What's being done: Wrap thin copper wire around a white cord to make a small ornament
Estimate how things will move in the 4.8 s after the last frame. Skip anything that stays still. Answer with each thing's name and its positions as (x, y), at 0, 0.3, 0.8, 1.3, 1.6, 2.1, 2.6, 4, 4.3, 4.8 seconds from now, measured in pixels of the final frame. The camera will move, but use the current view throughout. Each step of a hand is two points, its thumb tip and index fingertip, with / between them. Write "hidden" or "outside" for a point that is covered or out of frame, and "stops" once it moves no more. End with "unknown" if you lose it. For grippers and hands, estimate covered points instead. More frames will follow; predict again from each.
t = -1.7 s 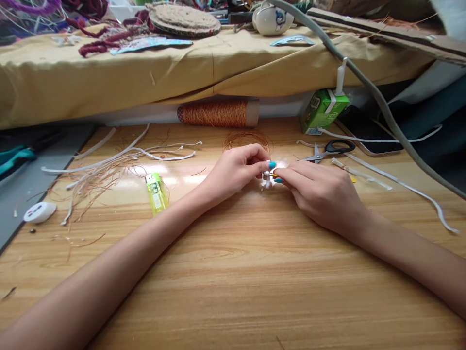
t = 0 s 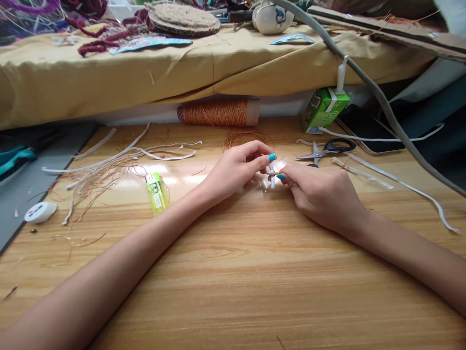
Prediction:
small white cord ornament with copper wire: (272, 175) (275, 173) (276, 171) (274, 169) (274, 168) (275, 168) (290, 183) (285, 166) stops
left hand: (275, 157)/(275, 160) (276, 158)/(277, 160) (279, 164)/(279, 167) (276, 162)/(276, 165) (275, 161)/(274, 164) (275, 161)/(275, 165) (282, 174)/(284, 178) (285, 168)/(279, 171) (282, 166)/(278, 171) (280, 167)/(277, 170)
right hand: (291, 176)/(282, 181) (291, 174)/(285, 178) (289, 171)/(286, 178) (287, 170)/(288, 175) (286, 170)/(290, 175) (287, 171)/(291, 176) (297, 162)/(303, 186) (288, 173)/(283, 168) (289, 176)/(281, 167) (290, 175)/(282, 173)

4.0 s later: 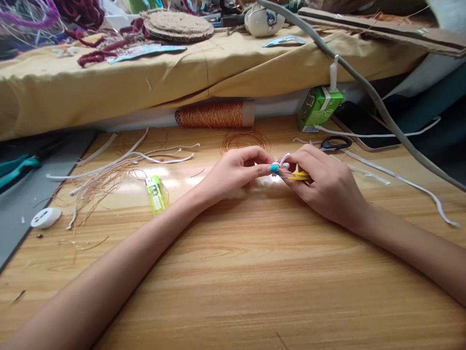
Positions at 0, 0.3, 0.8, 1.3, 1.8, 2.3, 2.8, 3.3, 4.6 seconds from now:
small white cord ornament with copper wire: (280, 165) (279, 166) (278, 167) (279, 165) (278, 167) (279, 165) (275, 165) (278, 161) (267, 183)
yellow tweezers: (299, 176) (299, 179) (300, 177) (301, 172) (302, 171) (304, 169) (299, 176) (298, 175) (335, 166)
black-handled scissors: (320, 149) (320, 149) (320, 149) (320, 149) (320, 149) (320, 149) (320, 149) (320, 149) (312, 159)
left hand: (279, 168)/(275, 170) (276, 166)/(273, 171) (275, 166)/(272, 170) (277, 165)/(277, 164) (276, 163)/(272, 164) (277, 164)/(275, 167) (276, 161)/(265, 177) (279, 163)/(269, 176) (269, 171)/(278, 172)
right hand: (283, 172)/(279, 168) (284, 175)/(277, 166) (285, 174)/(278, 172) (285, 169)/(278, 168) (283, 168)/(275, 161) (288, 166)/(279, 166) (284, 172)/(273, 169) (284, 173)/(273, 169) (341, 147)/(297, 160)

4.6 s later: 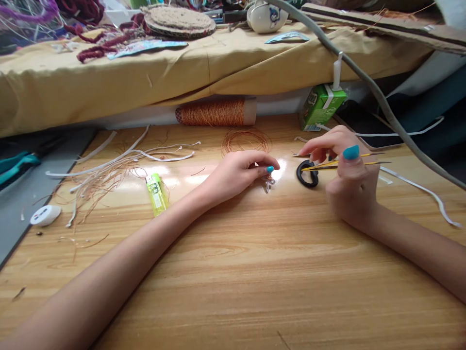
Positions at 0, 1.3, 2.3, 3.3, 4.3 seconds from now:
yellow tweezers: (339, 164) (335, 166) (337, 156) (322, 131) (331, 144)
black-handled scissors: (315, 157) (314, 147) stops
left hand: (271, 170)/(279, 170) (275, 182)/(281, 180) (274, 182)/(280, 182) (277, 179)/(280, 181) (283, 182)/(271, 187)
right hand: (345, 145)/(300, 159) (290, 154)/(289, 162) (291, 152)/(285, 156) (288, 156)/(288, 164) (282, 166)/(283, 172)

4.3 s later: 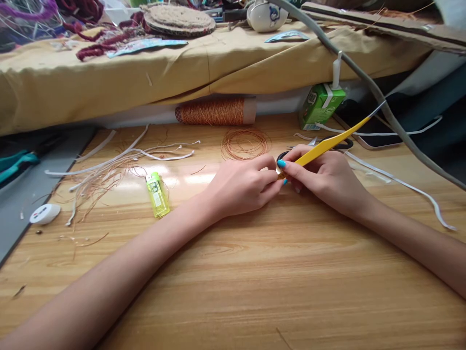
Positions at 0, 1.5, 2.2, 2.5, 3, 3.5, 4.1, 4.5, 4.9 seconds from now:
yellow tweezers: (330, 143) (332, 151) (333, 141) (341, 135) (332, 138) (339, 156) (342, 148) (306, 157) (293, 158)
left hand: (282, 181)/(271, 185) (280, 179)/(275, 188) (278, 185)/(275, 184) (280, 188)/(278, 184) (277, 181)/(274, 177) (273, 180)/(273, 182) (280, 188)/(275, 181) (275, 177)/(271, 176) (275, 178)/(267, 174)
right hand: (282, 164)/(282, 171) (277, 174)/(279, 179) (281, 164)/(286, 174) (287, 157)/(291, 167) (281, 162)/(284, 169) (278, 170)/(288, 173) (290, 158)/(294, 173) (292, 152)/(294, 115) (288, 163)/(276, 137)

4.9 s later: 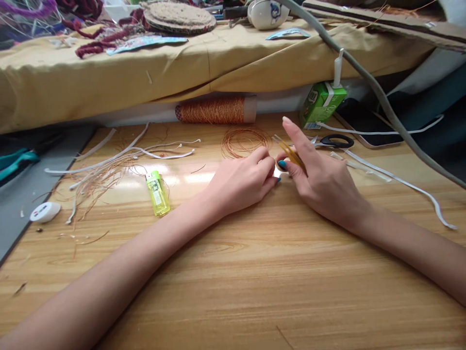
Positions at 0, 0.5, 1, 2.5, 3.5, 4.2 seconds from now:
yellow tweezers: (293, 157) (289, 156) hidden (325, 170) (330, 170) (336, 166)
right hand: (289, 162)/(276, 135) (289, 164)/(280, 157) (291, 164)/(279, 160) (283, 169)/(282, 166) (288, 167)/(285, 168) (290, 165)/(289, 169)

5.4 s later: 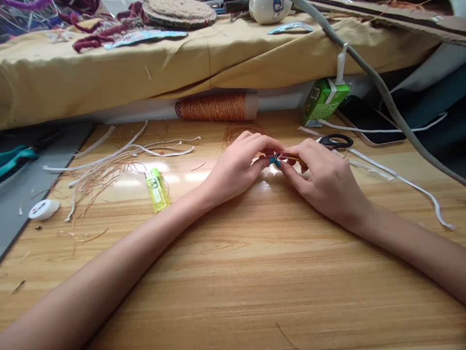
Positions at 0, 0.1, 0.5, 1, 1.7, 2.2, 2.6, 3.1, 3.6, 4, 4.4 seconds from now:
small white cord ornament with copper wire: (277, 157) (280, 160) (278, 163) (279, 161) (281, 166) (283, 172) (283, 166) (283, 165) (281, 167) (276, 155) (277, 156)
yellow tweezers: (293, 157) (291, 160) (292, 163) (329, 164) (323, 166) (325, 169) (297, 166) (298, 169) (297, 169) (299, 167) (296, 170)
left hand: (271, 157)/(280, 154) (271, 158)/(279, 155) (272, 161)/(280, 161) (277, 164)/(281, 162) (274, 164)/(277, 167) (279, 169)/(279, 172) (277, 168)/(280, 169) (278, 164)/(277, 168) (278, 164)/(275, 168) (278, 154)/(273, 157) (282, 156)/(275, 160)
right hand: (284, 163)/(280, 161) (282, 166)/(278, 164) (287, 166)/(282, 168) (288, 166)/(286, 164) (286, 167)/(282, 163) (287, 170)/(286, 174) (287, 167)/(286, 170) (286, 167)/(278, 162) (282, 169)/(280, 163) (281, 167)/(276, 162) (279, 169)/(273, 160)

